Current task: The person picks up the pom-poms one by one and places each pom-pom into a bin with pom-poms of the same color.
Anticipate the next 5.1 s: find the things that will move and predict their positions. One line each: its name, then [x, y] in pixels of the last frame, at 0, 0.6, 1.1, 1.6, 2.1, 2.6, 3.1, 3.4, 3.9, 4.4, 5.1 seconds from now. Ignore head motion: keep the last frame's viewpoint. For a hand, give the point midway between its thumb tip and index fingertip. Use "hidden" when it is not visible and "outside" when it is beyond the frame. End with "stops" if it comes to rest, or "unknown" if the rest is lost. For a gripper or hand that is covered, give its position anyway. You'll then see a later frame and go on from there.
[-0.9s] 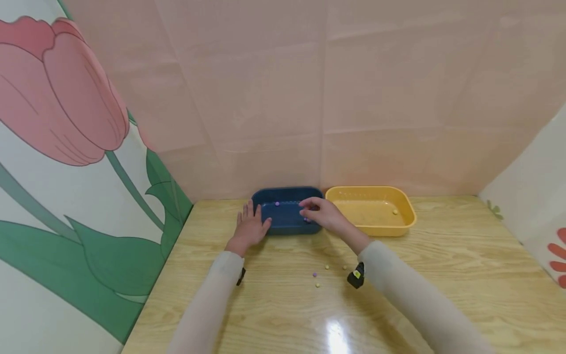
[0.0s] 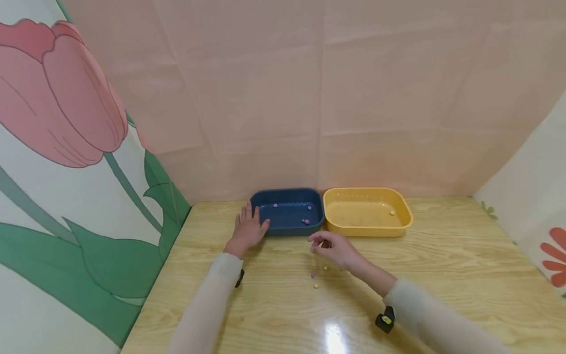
purple pom-pom: [313, 275] [313, 275] [313, 275] [313, 276] [313, 277] [312, 274] [312, 258] [310, 243] [302, 227] [297, 214] [291, 207]
right hand: [320, 246] [324, 261] [323, 272] [322, 275] [323, 278] [324, 275] [324, 258] [319, 244] [311, 227] [306, 213] [300, 207]

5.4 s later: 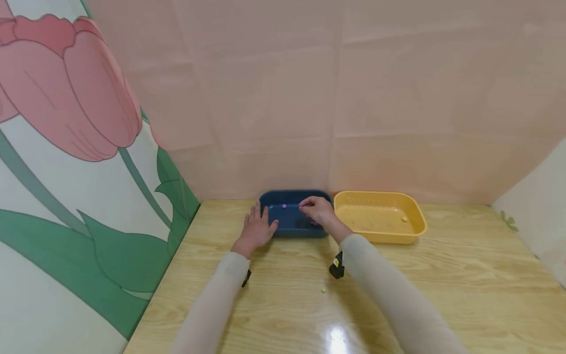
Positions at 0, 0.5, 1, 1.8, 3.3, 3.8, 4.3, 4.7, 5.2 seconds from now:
purple pom-pom: [301, 207] [281, 210] stops
right hand: [310, 207] [312, 202] [327, 196] [360, 199] [413, 213] [417, 213] [412, 212] unknown

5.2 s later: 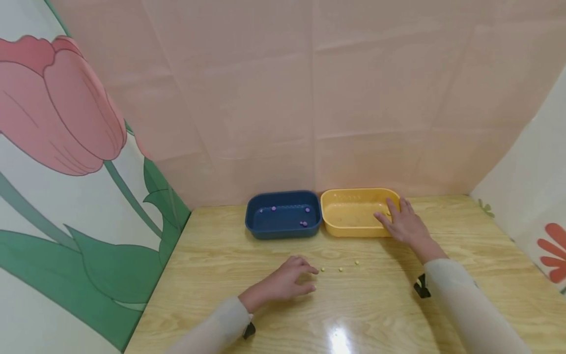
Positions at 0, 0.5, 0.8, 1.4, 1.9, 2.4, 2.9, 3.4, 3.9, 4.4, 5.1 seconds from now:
yellow pom-pom: [315, 287] [315, 287] [315, 287] [316, 286] [318, 267] [324, 246] [330, 229] [335, 217] stops
left hand: [327, 281] [326, 288] [328, 290] [328, 288] [330, 269] [336, 246] [342, 231] [348, 217] [347, 210] [337, 201] [338, 214]

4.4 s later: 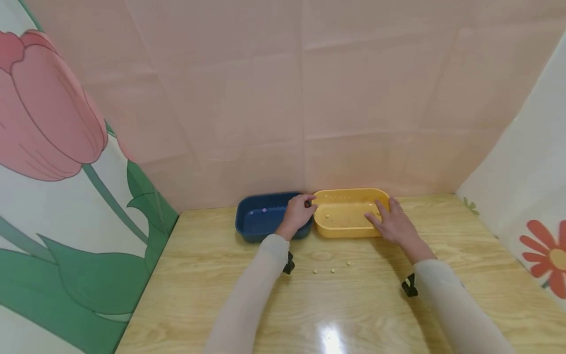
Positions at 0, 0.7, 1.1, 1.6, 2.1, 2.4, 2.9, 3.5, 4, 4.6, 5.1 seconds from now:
yellow pom-pom: [315, 270] [315, 270] [315, 270] [315, 270] [315, 270] [315, 270] [315, 270] [314, 271] [316, 265] [324, 249] [330, 237]
left hand: [328, 201] [329, 215] [327, 231] [326, 253] [324, 266] [325, 270] [326, 272] [326, 275] [328, 268] [335, 250] [341, 238]

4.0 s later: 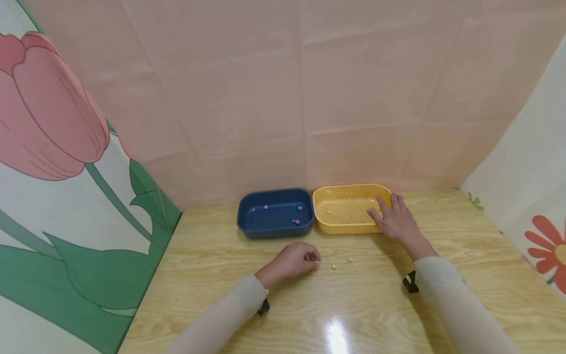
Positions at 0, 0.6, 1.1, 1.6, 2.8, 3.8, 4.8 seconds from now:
yellow pom-pom: [317, 262] [325, 246] [330, 234] [334, 221] [337, 204] [345, 202] [345, 202]
left hand: [329, 265] [336, 247] [342, 235] [346, 221] [348, 204] [348, 210] [344, 233]

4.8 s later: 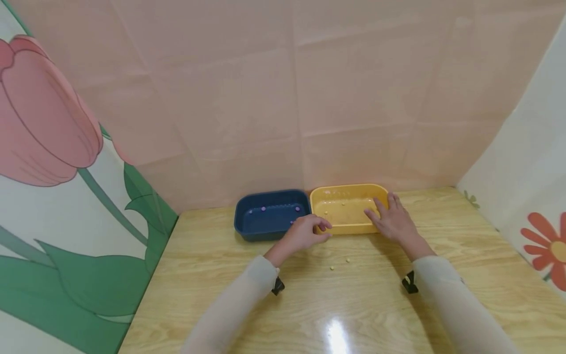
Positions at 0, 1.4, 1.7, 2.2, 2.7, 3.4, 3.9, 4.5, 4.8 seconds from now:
yellow pom-pom: [332, 267] [332, 267] [332, 267] [332, 270] [332, 268] [333, 247] [335, 230] [336, 213] [335, 208]
left hand: [342, 234] [344, 269] [345, 271] [344, 273] [342, 271] [344, 249] [347, 233] [347, 213] [346, 208]

